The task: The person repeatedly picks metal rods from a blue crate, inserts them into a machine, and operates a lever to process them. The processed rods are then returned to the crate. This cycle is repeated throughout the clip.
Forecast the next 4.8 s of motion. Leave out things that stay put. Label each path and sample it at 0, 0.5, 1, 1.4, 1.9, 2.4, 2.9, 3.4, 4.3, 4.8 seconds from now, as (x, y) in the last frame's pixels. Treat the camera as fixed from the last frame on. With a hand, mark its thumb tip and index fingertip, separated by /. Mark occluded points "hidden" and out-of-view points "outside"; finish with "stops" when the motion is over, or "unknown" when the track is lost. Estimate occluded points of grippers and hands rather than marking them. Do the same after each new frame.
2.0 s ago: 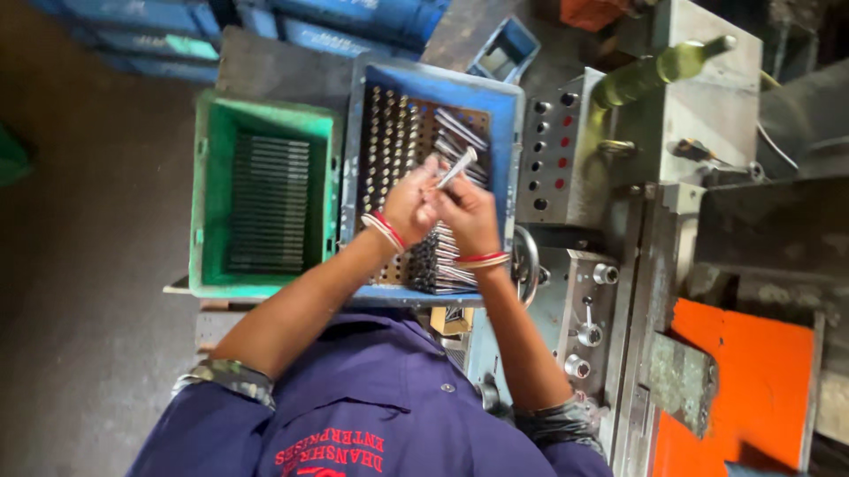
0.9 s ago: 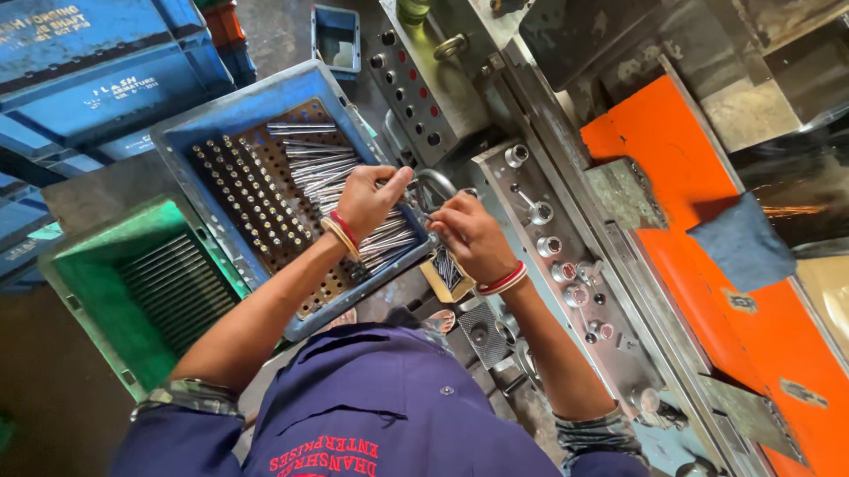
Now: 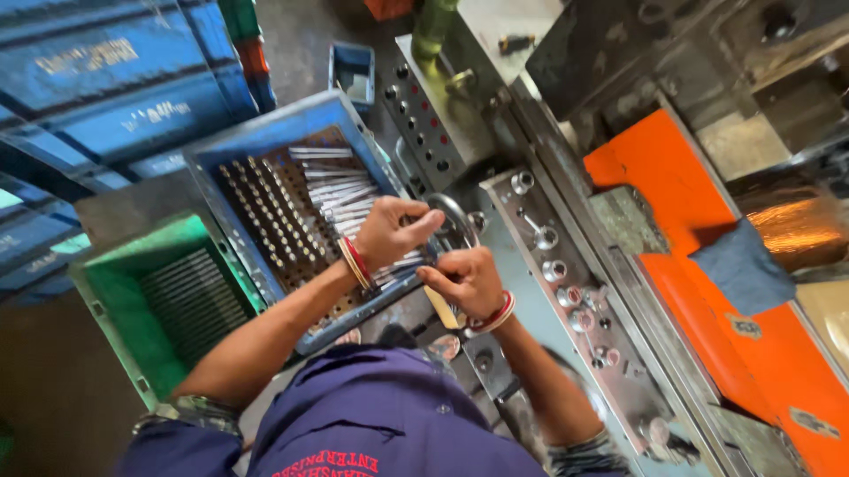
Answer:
shiny steel rod: (366, 244) (366, 212) (385, 211) (803, 146) (844, 238) (789, 256) hidden hidden outside (836, 243)
left hand: (436, 217)/(422, 236) (363, 175)/(371, 185) (387, 163)/(389, 166) (719, 107)/(713, 113) outside (781, 247)/(773, 247) (769, 260)/(762, 260) (757, 274)/(749, 275) (834, 198)/(825, 211) (821, 190)/(815, 201)
right hand: (422, 272)/(449, 285) (506, 293)/(521, 313) (548, 465)/(550, 471) outside outside outside outside outside outside outside

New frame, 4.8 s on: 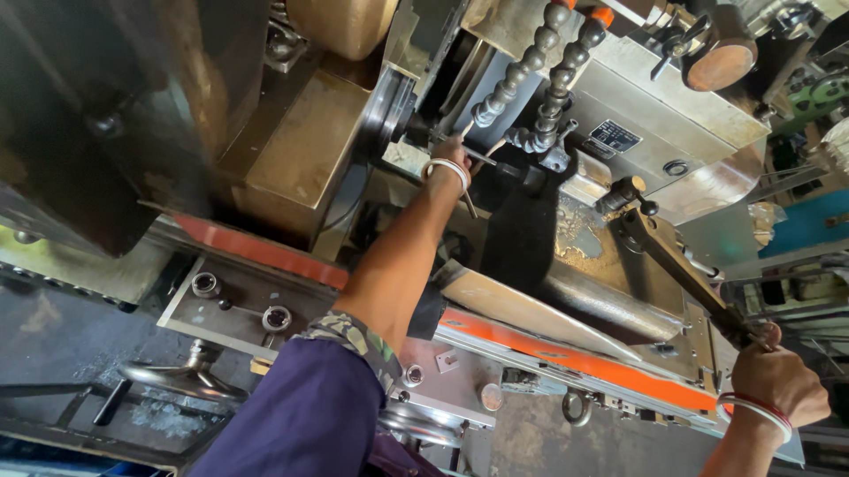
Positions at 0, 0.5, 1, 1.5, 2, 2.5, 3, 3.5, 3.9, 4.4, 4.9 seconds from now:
shiny steel rod: (468, 200) (463, 204) (461, 199) (474, 201) (467, 177) (458, 150) (457, 146) (461, 158) (461, 158) hidden hidden
shiny steel rod: (475, 154) (461, 145) (462, 143) (450, 145) (437, 147) (425, 149) (429, 147) (431, 176) (97, 298) outside outside
left hand: (458, 120)/(462, 131) (469, 128)/(465, 146) (454, 117)/(470, 131) (452, 136)/(461, 140) (441, 132)/(443, 140) (442, 128)/(445, 128) (440, 126)/(441, 126) (444, 137)/(464, 144) (423, 169)/(427, 155) (4, 341)/(31, 359) outside
right hand: (772, 333)/(768, 371) (776, 335)/(775, 371) (784, 336)/(776, 375) (767, 345)/(758, 388) (786, 327)/(776, 358) (787, 331)/(775, 359) (776, 337)/(772, 384) (750, 367)/(756, 358) (287, 357)/(289, 331) (167, 365)/(173, 347) outside/(6, 449)

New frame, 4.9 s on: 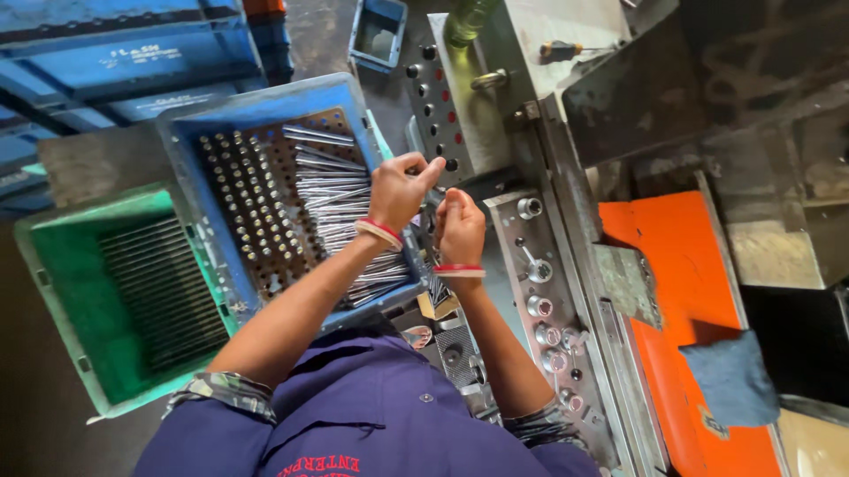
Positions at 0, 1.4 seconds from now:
left hand: (440, 164)/(426, 184) (301, 245)/(303, 251)
right hand: (452, 192)/(442, 213) (316, 230)/(314, 223)

